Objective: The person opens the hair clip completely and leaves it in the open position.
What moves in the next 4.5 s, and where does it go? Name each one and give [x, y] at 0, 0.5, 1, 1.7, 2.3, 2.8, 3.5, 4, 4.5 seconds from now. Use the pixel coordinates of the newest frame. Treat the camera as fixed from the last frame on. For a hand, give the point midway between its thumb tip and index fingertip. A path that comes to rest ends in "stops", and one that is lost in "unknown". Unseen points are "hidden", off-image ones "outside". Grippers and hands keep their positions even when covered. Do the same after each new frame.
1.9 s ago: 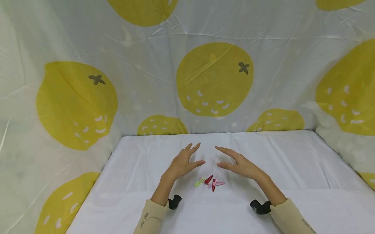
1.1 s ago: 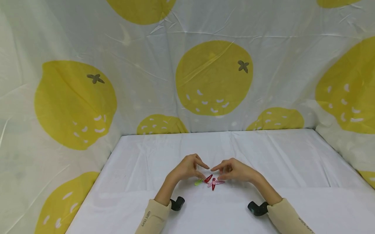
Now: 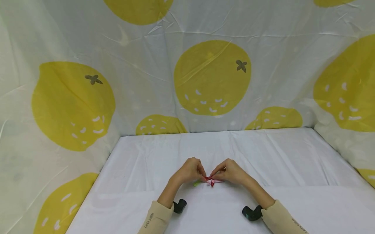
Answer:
red snap hair clip: [209, 178] [210, 177] [210, 177] [209, 171] [209, 164] [209, 161] stops
left hand: [202, 180] [203, 178] [205, 179] [202, 172] [202, 164] [202, 163] [202, 160] stops
right hand: [209, 178] [209, 178] [210, 177] [209, 174] [209, 167] [210, 163] stops

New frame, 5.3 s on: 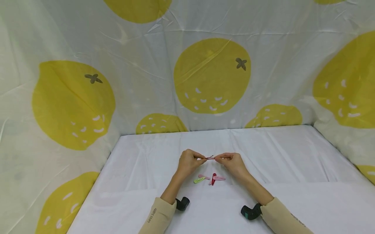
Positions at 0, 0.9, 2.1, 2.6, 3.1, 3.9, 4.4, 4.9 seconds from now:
red snap hair clip: [210, 158] [213, 145] stops
left hand: [202, 160] [204, 146] [203, 145] [202, 164] [207, 178] [210, 180] [209, 179] [209, 172]
right hand: [212, 159] [214, 146] [217, 144] [215, 158] [211, 177] [214, 177] [217, 179] [215, 173]

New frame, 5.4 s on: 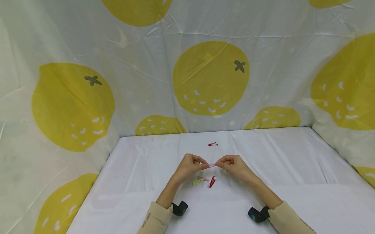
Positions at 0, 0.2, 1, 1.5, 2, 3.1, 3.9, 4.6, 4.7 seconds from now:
pink snap hair clip: [212, 165] [212, 164] [211, 164] [211, 164] [210, 162] [211, 160] [214, 149] stops
left hand: [205, 167] [205, 166] [204, 166] [205, 166] [204, 164] [204, 163] [206, 150] [206, 146] [206, 146]
right hand: [213, 166] [213, 165] [211, 166] [210, 165] [210, 163] [212, 162] [215, 150] stops

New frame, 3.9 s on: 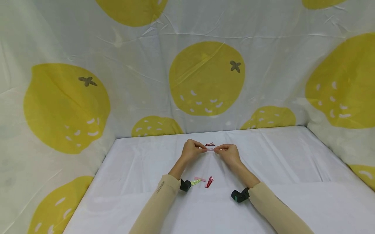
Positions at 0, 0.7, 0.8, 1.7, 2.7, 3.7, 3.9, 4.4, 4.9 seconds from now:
red snap hair clip: [210, 182] [210, 182] [210, 182] [210, 182] [210, 182] [209, 178] [209, 177] [209, 171] [209, 167]
left hand: [203, 151] [203, 146] [203, 147] [201, 147] [201, 174] [202, 181] [202, 181] [201, 173] [201, 167]
right hand: [211, 150] [212, 149] [212, 148] [212, 148] [209, 178] [210, 178] [209, 176] [210, 173] [210, 170]

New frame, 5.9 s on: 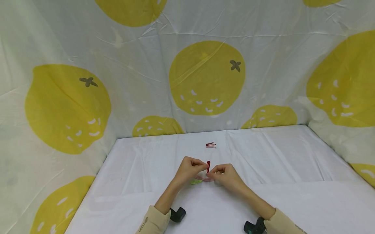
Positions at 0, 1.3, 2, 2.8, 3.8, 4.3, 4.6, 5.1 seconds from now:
red snap hair clip: [208, 167] [208, 164] [208, 165] [209, 164] [209, 164] [209, 163] [208, 163] [211, 153]
left hand: [204, 168] [200, 165] [201, 166] [202, 166] [202, 166] [202, 166] [201, 165] [204, 155]
right hand: [204, 177] [207, 167] [208, 167] [209, 167] [208, 166] [209, 165] [209, 165] [212, 155]

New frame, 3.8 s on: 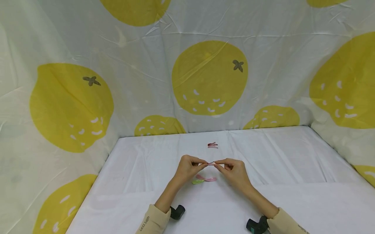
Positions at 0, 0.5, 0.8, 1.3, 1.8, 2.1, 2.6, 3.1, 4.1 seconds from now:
red snap hair clip: [211, 164] [211, 163] [210, 163] [213, 153] stops
left hand: [204, 166] [204, 166] [203, 164] [206, 155] [206, 150] [206, 150] [206, 150] [206, 150] [203, 177]
right hand: [210, 166] [211, 165] [211, 165] [214, 155] [214, 151] [215, 151] [214, 151] [215, 150] [210, 177]

